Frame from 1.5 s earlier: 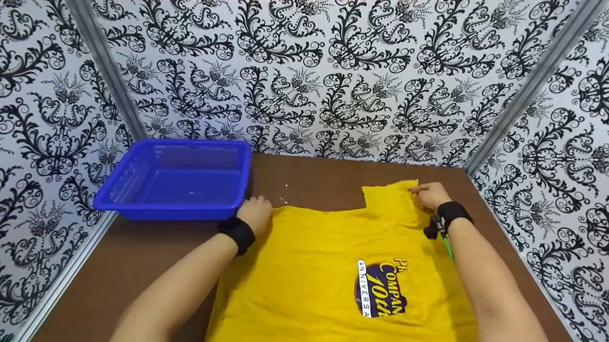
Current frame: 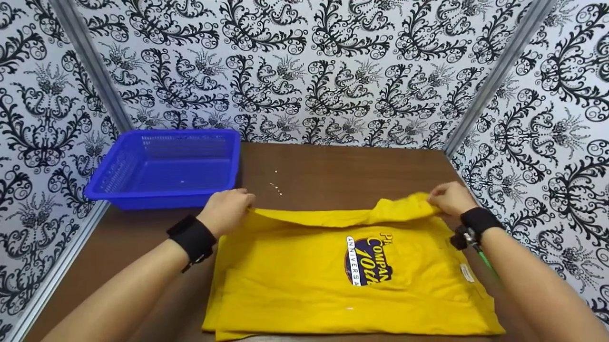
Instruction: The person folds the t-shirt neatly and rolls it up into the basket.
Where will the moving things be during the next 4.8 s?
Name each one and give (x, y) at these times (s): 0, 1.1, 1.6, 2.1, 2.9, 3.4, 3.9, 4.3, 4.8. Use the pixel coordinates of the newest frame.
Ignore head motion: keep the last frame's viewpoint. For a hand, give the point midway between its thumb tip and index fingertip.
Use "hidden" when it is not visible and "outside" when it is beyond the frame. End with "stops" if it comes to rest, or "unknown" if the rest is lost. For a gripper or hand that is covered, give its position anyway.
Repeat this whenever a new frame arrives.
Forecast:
left hand: (251, 212) (244, 260) (242, 258) (244, 262) (258, 259) (258, 258) (261, 256) (263, 256) (265, 257)
right hand: (431, 202) (417, 259) (411, 295) (439, 242) (446, 242) (450, 261) unknown

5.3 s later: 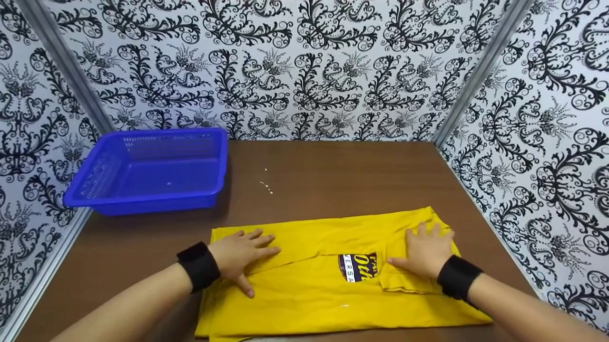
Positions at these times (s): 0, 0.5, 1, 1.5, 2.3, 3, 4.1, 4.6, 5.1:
yellow t-shirt: (341, 274) (340, 273) (333, 259) (330, 251) (332, 249) (332, 240) (330, 226) stops
left hand: (270, 274) (269, 275) (277, 282) (279, 285) (282, 268) (293, 267) (309, 273) (298, 266) (301, 260)
right hand: (397, 247) (394, 246) (379, 219) (366, 206) (369, 219) (358, 207) (334, 192) (333, 198) (327, 199)

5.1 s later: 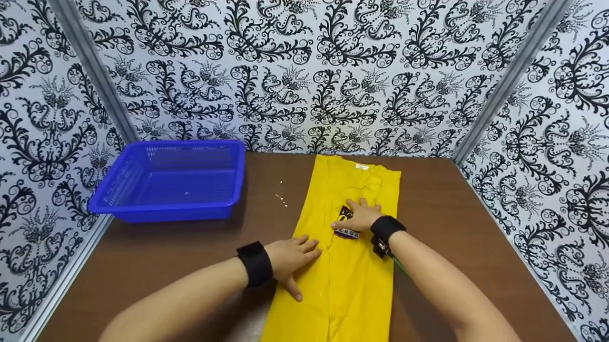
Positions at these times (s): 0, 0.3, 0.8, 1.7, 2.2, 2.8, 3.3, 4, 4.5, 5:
yellow t-shirt: (343, 246) (342, 244) (336, 241) (332, 237) (333, 242) (332, 245) (333, 247) (333, 245) (333, 229) (333, 227)
left hand: (314, 277) (317, 279) (316, 277) (312, 269) (302, 289) (294, 315) (292, 335) (290, 319) (288, 289) (283, 279)

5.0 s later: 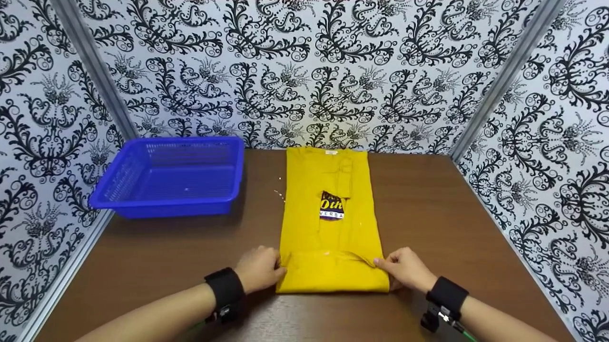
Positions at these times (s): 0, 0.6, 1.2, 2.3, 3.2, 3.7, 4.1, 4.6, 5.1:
yellow t-shirt: (331, 221) (330, 221) (330, 221) (331, 209) stops
left hand: (282, 273) (300, 292) (289, 292) (291, 256) (287, 245) unknown
right hand: (383, 272) (372, 279) (369, 288) (376, 261) (373, 249) (369, 250) (358, 260) (356, 256) (357, 254)

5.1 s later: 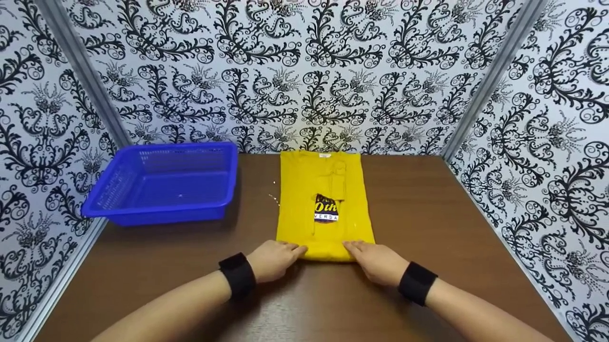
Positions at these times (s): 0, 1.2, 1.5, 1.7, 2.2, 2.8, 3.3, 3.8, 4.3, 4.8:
left hand: (301, 258) (295, 248) (293, 247) (291, 245) (300, 253) (303, 257) (300, 263) (299, 257) (296, 249) (294, 245)
right hand: (352, 255) (358, 245) (359, 245) (359, 244) (355, 249) (353, 249) (353, 254) (356, 255) (356, 243) (355, 239)

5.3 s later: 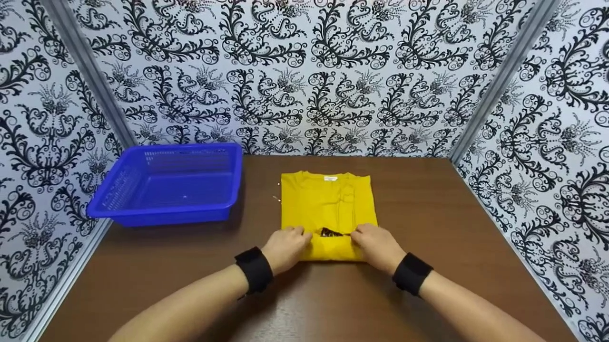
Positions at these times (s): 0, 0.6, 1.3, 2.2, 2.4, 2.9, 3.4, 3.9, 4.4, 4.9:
yellow t-shirt: (328, 217) (328, 216) (327, 222) (326, 225) (326, 223) (326, 222) (326, 222) (325, 220) (325, 220) (324, 230)
left hand: (306, 245) (309, 256) (305, 263) (304, 249) (302, 246) (299, 242) (308, 243) (309, 250) (308, 249) (304, 260)

